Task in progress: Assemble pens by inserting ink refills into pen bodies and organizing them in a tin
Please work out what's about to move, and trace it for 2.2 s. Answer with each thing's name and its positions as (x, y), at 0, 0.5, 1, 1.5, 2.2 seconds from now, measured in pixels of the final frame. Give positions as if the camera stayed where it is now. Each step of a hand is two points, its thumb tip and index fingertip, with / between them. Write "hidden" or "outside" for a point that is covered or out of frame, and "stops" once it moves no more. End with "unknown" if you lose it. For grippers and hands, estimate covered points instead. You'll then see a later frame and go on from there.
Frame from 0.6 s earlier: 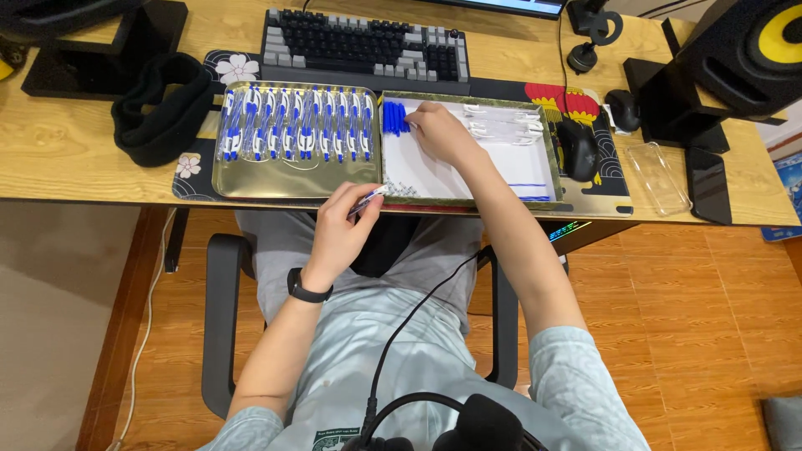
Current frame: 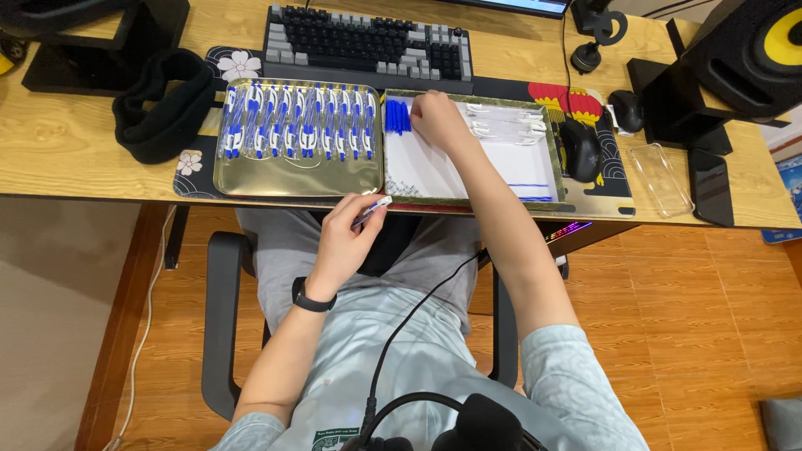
clear pen body with white clip: (371, 209) (372, 212) (380, 196) (420, 157) (411, 161)
blue plastic pen plunger: hidden hidden (437, 123) (462, 131) (440, 145)
left hand: (382, 210)/(384, 200) (384, 211)/(386, 201) (391, 203)/(392, 183) (431, 158)/(440, 142) (420, 160)/(427, 140)
right hand: (414, 118)/(416, 119) (412, 116)/(415, 114) (440, 130)/(436, 101) (468, 127)/(484, 113) (443, 149)/(446, 135)

